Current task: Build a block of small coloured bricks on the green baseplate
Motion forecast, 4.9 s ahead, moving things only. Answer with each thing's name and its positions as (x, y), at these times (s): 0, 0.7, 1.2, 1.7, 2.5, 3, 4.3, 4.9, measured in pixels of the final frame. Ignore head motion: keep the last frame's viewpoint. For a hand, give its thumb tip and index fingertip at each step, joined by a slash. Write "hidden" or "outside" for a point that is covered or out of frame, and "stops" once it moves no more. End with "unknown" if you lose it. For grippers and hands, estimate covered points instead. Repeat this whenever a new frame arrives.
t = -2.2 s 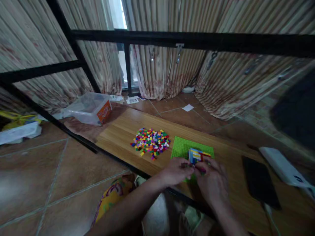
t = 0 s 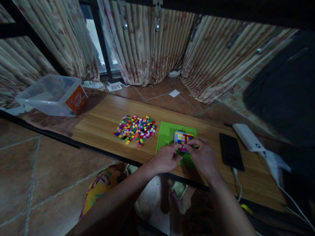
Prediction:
left hand: (181, 158)/(184, 149) (177, 153)/(180, 145) (147, 134)/(150, 133) (153, 134)/(155, 135) (181, 146)/(186, 147) (178, 146)/(187, 140) (178, 147)/(184, 136) (178, 146)/(184, 136)
right hand: (186, 143)/(187, 146) (193, 140)/(192, 143) (193, 135)/(191, 140) (194, 136)/(192, 140) (194, 136)/(191, 139) (195, 136)/(192, 140) (185, 143)/(190, 141) (183, 144)/(187, 140)

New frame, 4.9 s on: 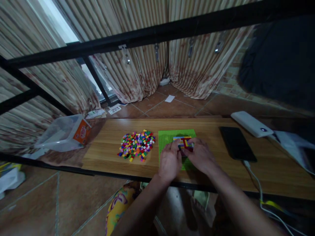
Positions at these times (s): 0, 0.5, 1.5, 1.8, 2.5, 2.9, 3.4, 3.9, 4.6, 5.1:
small pale blue brick: hidden hidden (167, 145) (173, 147) (182, 148) (180, 150) (178, 152) (178, 151) hidden hidden
left hand: (179, 152)/(182, 141) (138, 144)/(138, 140) (170, 148)/(169, 147) (175, 148)/(174, 150) (174, 154)/(177, 154) (176, 156)/(180, 153) (177, 159)/(182, 153) (177, 156)/(181, 152) (173, 154)/(174, 155) (173, 153)/(175, 153)
right hand: (184, 148)/(188, 143) (186, 144)/(188, 143) (178, 145)/(174, 142) (175, 149)/(171, 150) (184, 148)/(182, 149) (183, 150)/(183, 153) (183, 151)/(184, 155) (182, 150)/(184, 156) (183, 146)/(188, 149) (183, 148)/(185, 148)

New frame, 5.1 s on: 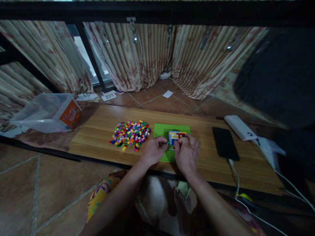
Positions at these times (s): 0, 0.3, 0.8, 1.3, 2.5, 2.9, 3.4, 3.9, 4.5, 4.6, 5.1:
small pale pink brick: hidden (167, 143) (170, 142) (174, 138) (173, 146) (174, 145) (174, 144) hidden hidden hidden hidden
right hand: (177, 142)/(178, 143) (185, 135)/(182, 136) (171, 142)/(167, 143) (175, 139)/(172, 139) (175, 145)/(173, 146) (177, 142)/(176, 141) (176, 142)/(176, 143) (176, 141)/(177, 142) (175, 143)/(178, 140) stops

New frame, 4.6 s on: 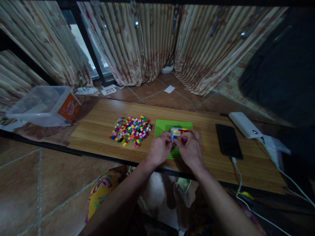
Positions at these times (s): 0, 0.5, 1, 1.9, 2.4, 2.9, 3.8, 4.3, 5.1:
left hand: (171, 142)/(173, 138) (169, 142)/(172, 138) (148, 131)/(149, 126) (173, 146)/(175, 146) (175, 144)/(177, 144) (174, 144)/(175, 141) (149, 131)/(149, 130) (151, 130)/(152, 130) (175, 143)/(174, 143)
right hand: (176, 139)/(180, 137) (175, 139)/(179, 137) (178, 136)/(180, 136) (188, 130)/(186, 131) (188, 132)/(185, 132) (178, 141)/(182, 133) (184, 136)/(185, 133) (184, 136)/(185, 132) (182, 137)/(183, 132)

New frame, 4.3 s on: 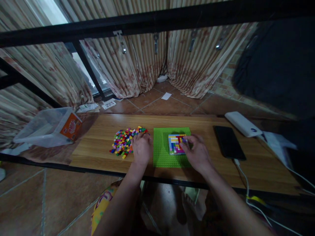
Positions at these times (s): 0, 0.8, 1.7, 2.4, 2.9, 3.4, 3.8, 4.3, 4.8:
small white brick: hidden hidden hidden hidden hidden (161, 148) (170, 152) stops
left hand: (149, 140)/(151, 140) (174, 152)/(172, 151) (173, 153)/(172, 151) (153, 148)/(155, 145) (136, 147)/(139, 148) (159, 149)/(163, 150) (169, 154)/(172, 153) (170, 153)/(171, 151) (170, 153)/(170, 148)
right hand: (182, 143)/(183, 139) (180, 144)/(181, 138) (176, 148)/(179, 138) (180, 143)/(183, 138) (179, 143)/(182, 138) (179, 143)/(181, 139) (180, 143)/(181, 140) (180, 143)/(180, 140) (172, 148)/(178, 137)

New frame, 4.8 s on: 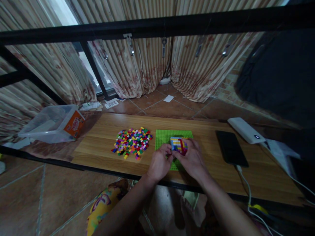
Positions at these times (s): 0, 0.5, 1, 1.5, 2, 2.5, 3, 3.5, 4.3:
green baseplate with multicoloured brick block: (175, 147) (175, 147) (179, 151) (179, 152) (176, 151) stops
small purple brick: hidden hidden hidden hidden hidden hidden hidden (164, 141) (175, 135)
left hand: (172, 156)/(172, 150) (172, 157)/(173, 151) (175, 156)/(175, 148) (167, 147)/(171, 141) (165, 145)/(168, 140) (130, 149)/(132, 144) (135, 145)/(140, 142) (165, 141)/(162, 140) unknown
right hand: (175, 150)/(181, 140) (177, 147)/(184, 137) (187, 136)/(184, 143) (185, 143)/(186, 147) (178, 145)/(181, 151) (181, 143)/(183, 144) (180, 142)/(183, 142) (167, 145)/(165, 143) (177, 135)/(174, 136)

